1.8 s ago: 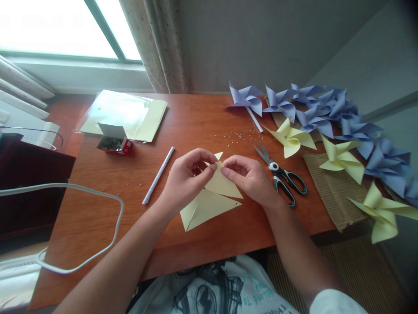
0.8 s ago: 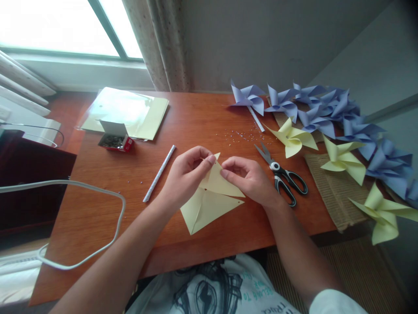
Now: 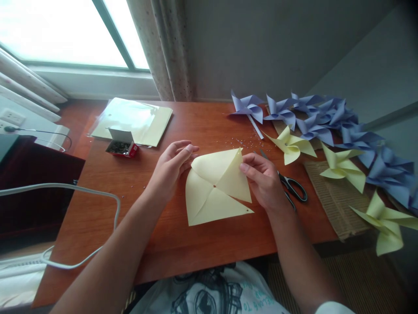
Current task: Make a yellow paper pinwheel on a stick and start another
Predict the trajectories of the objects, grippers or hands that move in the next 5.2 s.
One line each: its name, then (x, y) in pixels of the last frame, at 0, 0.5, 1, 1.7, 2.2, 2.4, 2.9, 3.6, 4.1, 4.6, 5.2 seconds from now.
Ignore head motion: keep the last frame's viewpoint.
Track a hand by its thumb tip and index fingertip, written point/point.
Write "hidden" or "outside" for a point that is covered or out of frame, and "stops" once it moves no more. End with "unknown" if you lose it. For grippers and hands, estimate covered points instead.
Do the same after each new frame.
yellow paper square with diagonal cuts: (215, 186) (218, 179) (219, 179) (212, 173) (207, 197) (207, 200) (206, 193) (202, 199) stops
left hand: (195, 147)/(193, 144) (193, 147)/(192, 144) (201, 153)/(199, 150) (199, 152)/(196, 154) (211, 173)/(201, 177) (212, 173)/(206, 175) (214, 166)/(212, 164) (218, 169)/(217, 173) (219, 165)/(218, 169) (219, 170)/(218, 172) (218, 168)/(217, 171)
right hand: (240, 165)/(240, 165) (244, 165)/(244, 165) (245, 165)/(245, 164) (240, 160)/(241, 161) (226, 166)/(225, 163) (212, 170)/(211, 166) (214, 165)/(217, 163) (220, 166)/(216, 169) (220, 167)/(214, 168) (219, 167)/(215, 166) (219, 168)/(214, 171)

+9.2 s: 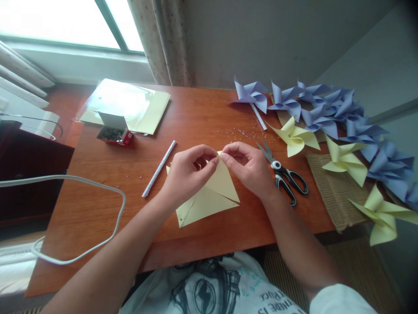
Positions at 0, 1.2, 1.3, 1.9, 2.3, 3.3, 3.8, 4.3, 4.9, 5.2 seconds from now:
yellow paper square with diagonal cuts: (204, 190) (208, 190) (208, 190) (211, 187) (208, 188) (212, 187) (216, 183) (214, 182) (212, 184) (214, 187)
right hand: (221, 156)/(222, 158) (221, 159)/(220, 162) (221, 159)/(219, 162) (223, 156)/(220, 157) (220, 157)/(218, 160) (222, 156)/(219, 161) (221, 160)/(215, 158) (221, 160)/(212, 155) (224, 154)/(218, 156) (220, 158)/(224, 157)

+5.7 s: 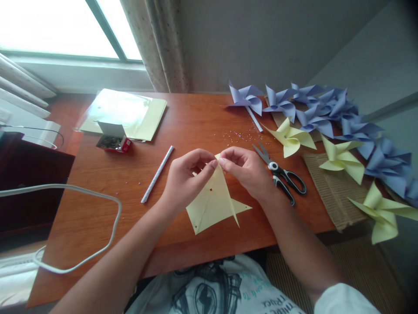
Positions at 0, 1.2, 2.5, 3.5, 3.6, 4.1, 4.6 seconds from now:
black and white scissors: (278, 171) (278, 172) (250, 178) (250, 179) (250, 179) (250, 179) (248, 174)
left hand: (221, 164)/(216, 167) (222, 165)/(220, 166) (225, 170)/(224, 174) (226, 171)/(223, 174) (227, 170)/(224, 175) (226, 170)/(224, 174) (229, 169)/(224, 171)
right hand: (217, 161)/(220, 163) (283, 188)/(283, 173) (246, 197)/(250, 164) (249, 195)/(251, 167) (250, 194)/(250, 167) (248, 194)/(249, 168) (244, 190)/(247, 169)

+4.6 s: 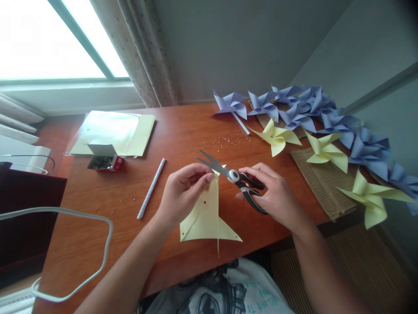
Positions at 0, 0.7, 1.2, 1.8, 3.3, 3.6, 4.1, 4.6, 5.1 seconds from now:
yellow paper square with diagonal cuts: (205, 203) (202, 201) (202, 200) (203, 200) (200, 198) (198, 195) (194, 196) stops
black and white scissors: (236, 179) (260, 173) (272, 173) (270, 172) (259, 170) stops
left hand: (217, 176)/(214, 178) (210, 169)/(206, 168) (212, 172)/(206, 175) (211, 173)/(204, 176) (209, 172)/(204, 174) (205, 167)/(201, 173) (207, 168)/(202, 171) stops
right hand: (236, 193)/(237, 173) (258, 186)/(262, 171) (272, 182)/(276, 171) (272, 183)/(275, 170) (214, 158)/(211, 152) (216, 147)/(213, 147) (204, 166)/(204, 168) stops

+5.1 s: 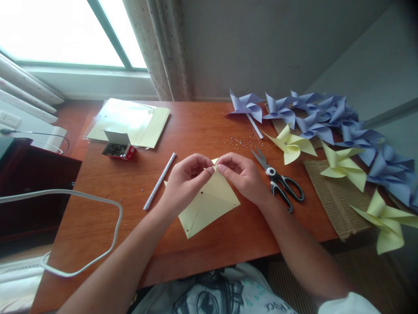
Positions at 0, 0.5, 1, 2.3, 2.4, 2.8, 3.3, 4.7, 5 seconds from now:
yellow paper square with diagonal cuts: (203, 194) (205, 195) (206, 197) (205, 199) (205, 199) (208, 184) (218, 168) (213, 189) (206, 195)
left hand: (220, 172)/(214, 171) (220, 169)/(213, 172) (219, 169)/(211, 171) (216, 165)/(211, 174) (215, 166)/(210, 175) (187, 144)/(188, 145) (185, 142)/(200, 149) (209, 168)/(212, 159) (216, 169)/(213, 160)
right hand: (217, 167)/(216, 169) (217, 169)/(217, 172) (217, 169)/(218, 173) (215, 173)/(216, 177) (215, 173)/(216, 177) (230, 157)/(231, 161) (248, 144)/(247, 146) (220, 164)/(222, 165) (216, 167)/(220, 165)

